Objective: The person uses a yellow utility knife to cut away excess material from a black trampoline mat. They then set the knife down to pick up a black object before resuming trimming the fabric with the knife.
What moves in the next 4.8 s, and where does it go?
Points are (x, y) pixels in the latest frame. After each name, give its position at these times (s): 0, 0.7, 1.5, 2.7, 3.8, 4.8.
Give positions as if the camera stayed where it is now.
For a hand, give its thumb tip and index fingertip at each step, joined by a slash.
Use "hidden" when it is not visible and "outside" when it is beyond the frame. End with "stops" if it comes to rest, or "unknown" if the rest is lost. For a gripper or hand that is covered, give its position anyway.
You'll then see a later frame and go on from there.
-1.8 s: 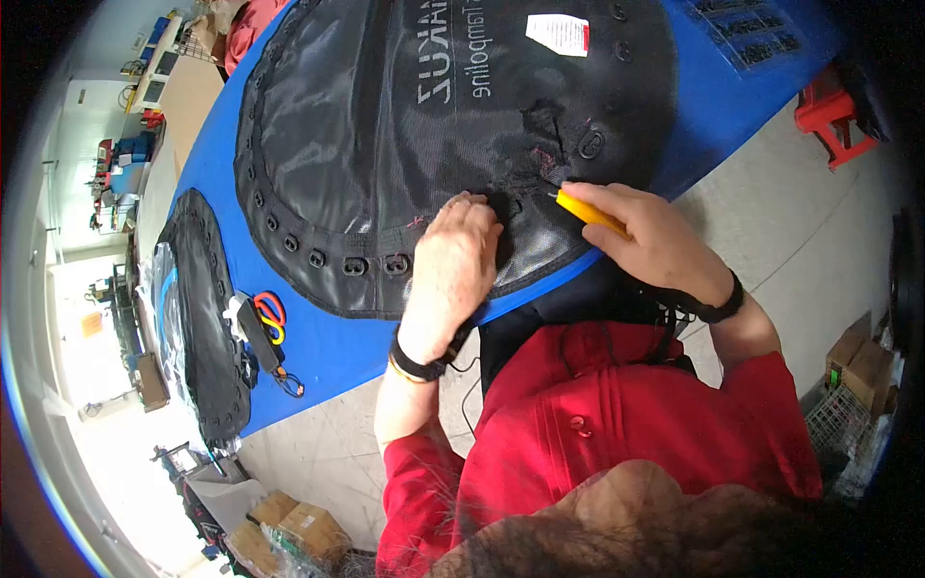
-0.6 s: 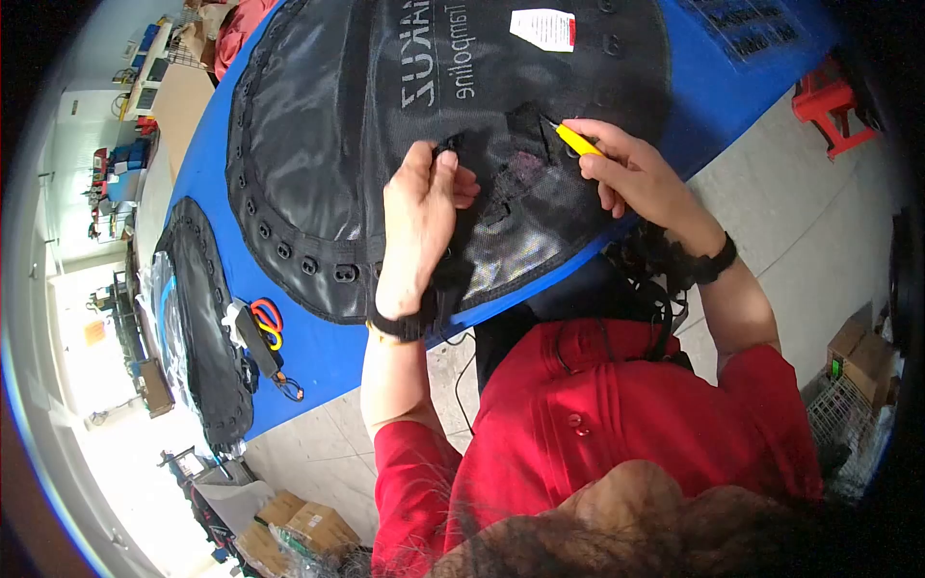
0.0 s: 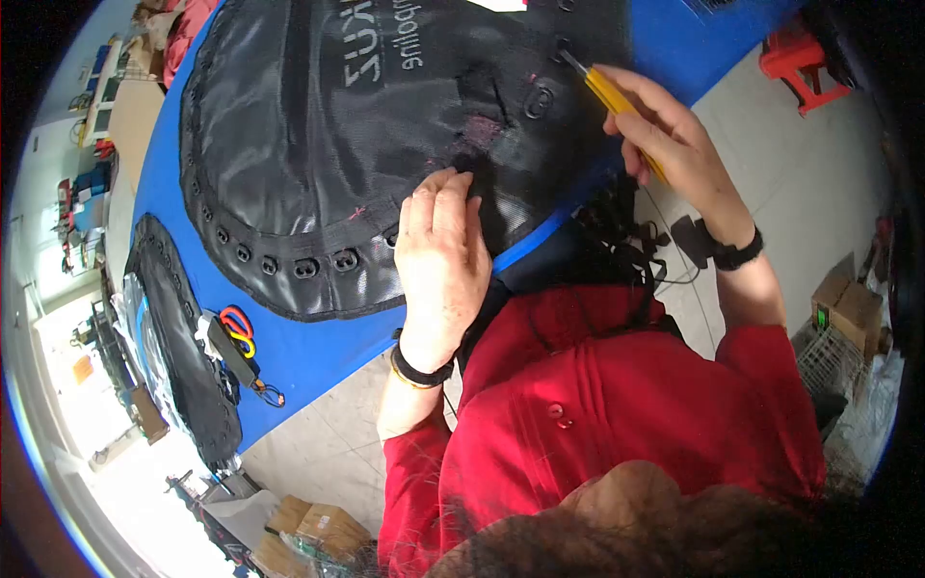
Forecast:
yellow utility knife: (617, 104) (531, 159) (519, 152) (526, 141) (531, 158) (539, 162)
left hand: (470, 200)/(466, 178) (451, 205)/(440, 188) (459, 168)/(432, 151) (452, 175)/(440, 166) (452, 176)/(437, 173) (417, 197)/(417, 195)
right hand: (620, 116)/(597, 73) (540, 173)/(514, 139) (527, 160)/(508, 129) (537, 150)/(514, 120) (540, 167)/(516, 141) (551, 170)/(529, 147)

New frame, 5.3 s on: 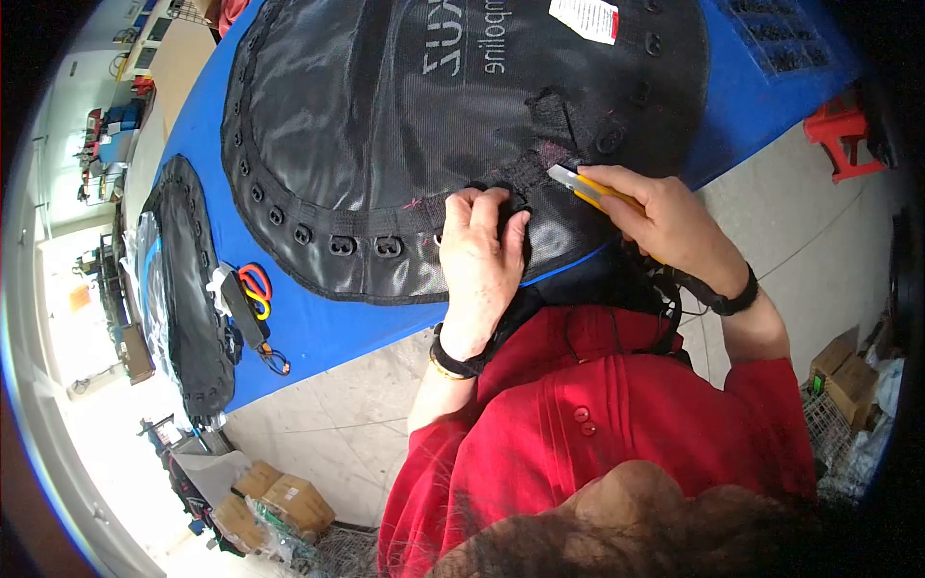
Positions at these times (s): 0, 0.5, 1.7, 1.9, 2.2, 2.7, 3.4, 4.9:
yellow utility knife: (596, 194) (600, 195) (596, 179) (587, 172) (590, 177) (598, 187) (597, 199) (591, 191)
left hand: (517, 214)/(502, 192) (513, 193)/(499, 191) (517, 188)/(507, 170) (520, 191)/(506, 172) (521, 189)/(505, 172) (515, 189)/(504, 172) (509, 181)/(503, 172) (527, 263)/(527, 249)
right hand: (606, 203)/(590, 173) (611, 207)/(595, 176) (603, 188)/(589, 159) (593, 174)/(575, 145) (594, 183)/(577, 156) (603, 197)/(583, 170) (605, 209)/(589, 178) (590, 205)/(582, 172)

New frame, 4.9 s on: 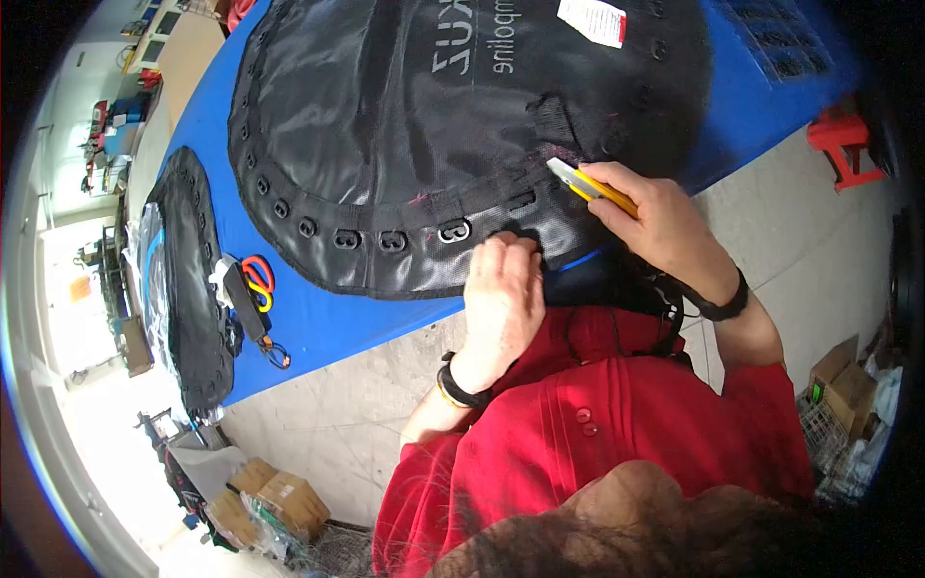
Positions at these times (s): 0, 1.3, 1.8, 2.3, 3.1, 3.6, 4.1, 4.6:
yellow utility knife: (596, 189) (596, 200) (598, 204) (597, 208) (598, 189) (537, 171) (553, 184) (553, 184)
left hand: (531, 259)/(531, 245) (533, 256)/(529, 247) (532, 258)/(527, 250) (534, 256)/(528, 248) (537, 273)/(531, 260) (533, 283)/(525, 273) (302, 405)/(288, 403) outside
right hand: (595, 203)/(587, 170) (594, 211)/(585, 178) (596, 218)/(583, 183) (599, 220)/(585, 183) (595, 191)/(585, 154) (532, 175)/(535, 152) (615, 227)/(593, 187) unknown

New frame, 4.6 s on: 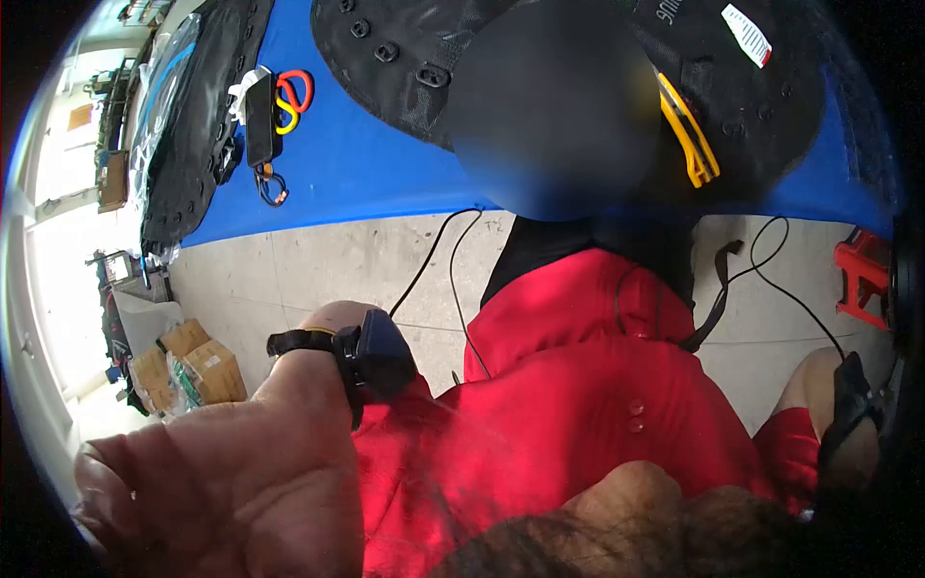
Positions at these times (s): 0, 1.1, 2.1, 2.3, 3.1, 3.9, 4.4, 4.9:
yellow utility knife: (687, 130) (687, 130) (687, 130) (687, 130) (687, 130) (713, 126) (717, 146) (722, 153)

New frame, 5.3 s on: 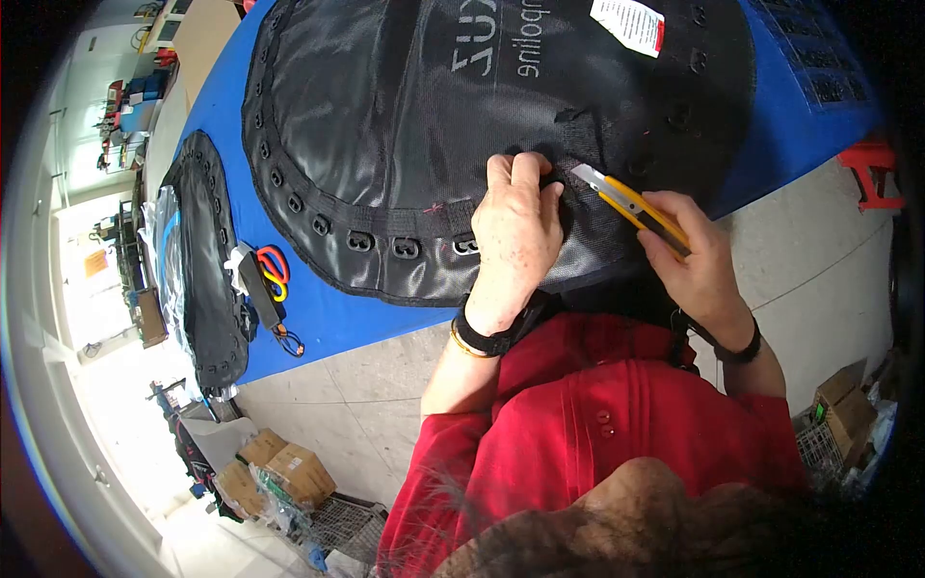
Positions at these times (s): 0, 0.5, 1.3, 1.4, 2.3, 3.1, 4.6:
yellow utility knife: (636, 208) (629, 204) (636, 225) (635, 227) (640, 225) (630, 213) (615, 211)
right hand: (644, 234)/(648, 199) (636, 231)/(641, 194) (640, 249)/(638, 213) (641, 253)/(638, 216) (649, 257)/(652, 215) (639, 242)/(639, 190) (629, 243)/(627, 191)

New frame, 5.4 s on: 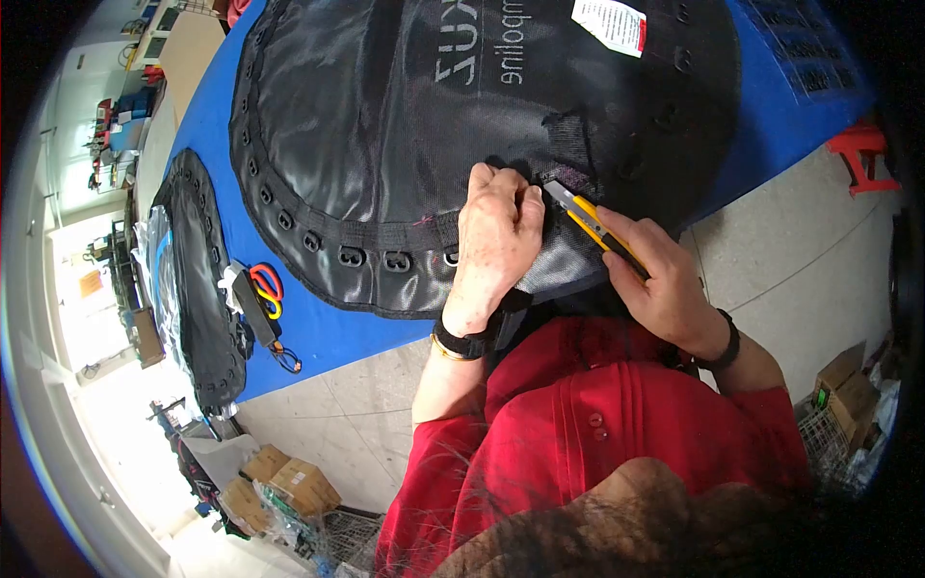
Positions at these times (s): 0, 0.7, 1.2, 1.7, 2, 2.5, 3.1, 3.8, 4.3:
yellow utility knife: (596, 228) (606, 224) (589, 215) (599, 232) (613, 232) (597, 224) (583, 226) (590, 248) (588, 231)
left hand: (534, 190)/(523, 192) (533, 185)/(522, 187) (527, 192)/(518, 194) (528, 192)/(516, 198) (540, 196)/(525, 202) (522, 203)/(513, 210) (523, 204)/(512, 213) (526, 195)/(511, 201) (510, 199)/(497, 210)
right hand: (611, 257)/(603, 209) (621, 252)/(616, 204) (607, 245)/(598, 196) (623, 264)/(608, 217) (628, 258)/(619, 214) (616, 255)/(607, 209) (600, 255)/(590, 204) (611, 275)/(596, 230) (608, 262)/(597, 215)

